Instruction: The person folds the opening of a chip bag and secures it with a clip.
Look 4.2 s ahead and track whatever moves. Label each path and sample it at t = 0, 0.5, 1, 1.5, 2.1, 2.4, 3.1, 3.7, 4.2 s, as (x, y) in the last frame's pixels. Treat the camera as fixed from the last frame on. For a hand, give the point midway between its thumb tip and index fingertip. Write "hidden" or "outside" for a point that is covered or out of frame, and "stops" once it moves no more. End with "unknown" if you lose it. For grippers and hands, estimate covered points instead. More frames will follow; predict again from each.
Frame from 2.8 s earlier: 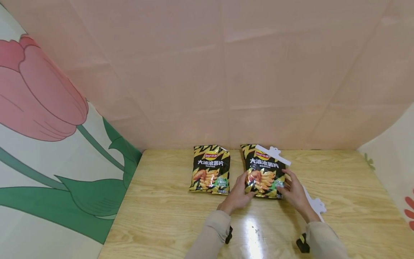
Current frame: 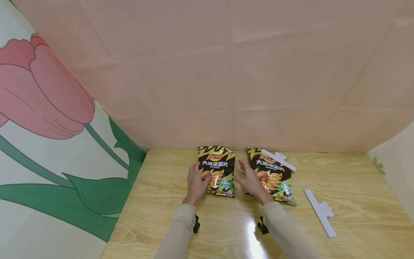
black and yellow chip bag: (215, 171) (216, 171) (214, 170) (215, 171) (215, 172) (216, 175) (219, 183) (221, 190) (222, 194)
right hand: (244, 168) (238, 172) (238, 175) (239, 174) (240, 172) (241, 170) (242, 172) (244, 176) (246, 182)

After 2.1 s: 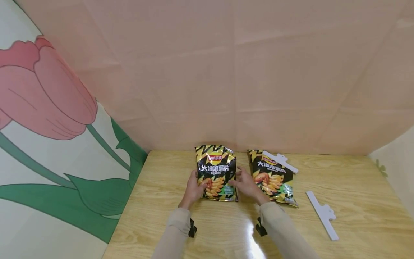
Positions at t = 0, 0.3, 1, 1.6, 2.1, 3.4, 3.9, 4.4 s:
black and yellow chip bag: (216, 173) (218, 176) (220, 185) (222, 191) (223, 196) (227, 203) (230, 212) (228, 215)
left hand: (211, 176) (212, 179) (215, 180) (212, 183) (211, 182) (218, 173) (222, 181) (235, 184)
right hand: (242, 173) (242, 172) (244, 173) (246, 177) (247, 183) (249, 188) (249, 194) (249, 197)

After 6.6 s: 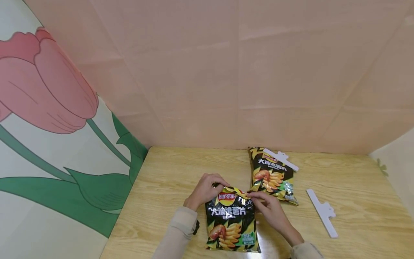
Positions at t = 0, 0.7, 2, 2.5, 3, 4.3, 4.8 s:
black and yellow chip bag: (230, 215) (231, 217) (234, 219) (236, 221) stops
left hand: (235, 185) (239, 186) (242, 190) (244, 192) (248, 195) (256, 198) (257, 200)

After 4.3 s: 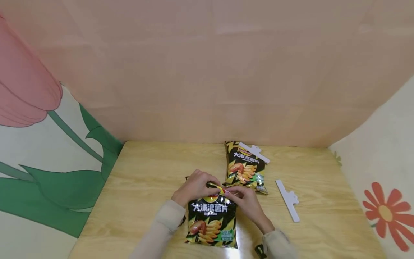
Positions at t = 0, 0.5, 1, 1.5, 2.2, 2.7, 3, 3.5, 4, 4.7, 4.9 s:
right hand: (233, 193) (233, 194) (232, 194) (232, 196) (231, 196) (231, 196) (232, 196) (232, 195) (234, 195) (244, 194) (251, 191)

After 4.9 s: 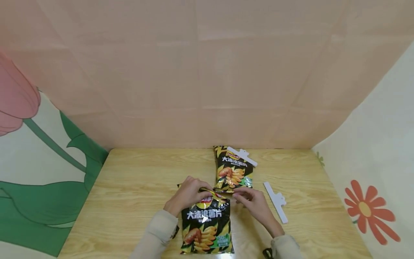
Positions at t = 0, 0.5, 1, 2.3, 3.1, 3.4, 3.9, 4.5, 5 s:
white plastic bag clip: (277, 201) (277, 201) (277, 201) (277, 201) (276, 199) (276, 200) (274, 197) (270, 196) (267, 196)
right hand: (241, 194) (259, 190) (277, 189) (286, 194) (284, 194) (284, 194) (283, 192) (280, 193) (277, 193)

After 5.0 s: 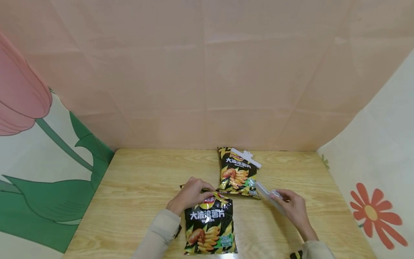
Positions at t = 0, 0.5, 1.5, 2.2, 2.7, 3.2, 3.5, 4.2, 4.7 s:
white plastic bag clip: (270, 197) (264, 196) (255, 196) (248, 200) (244, 201) (242, 200) (240, 200) (237, 199) (235, 199)
right hand: (281, 194) (275, 194) (267, 193) (258, 197) (254, 197) (252, 197) (250, 197) (247, 197) (244, 197)

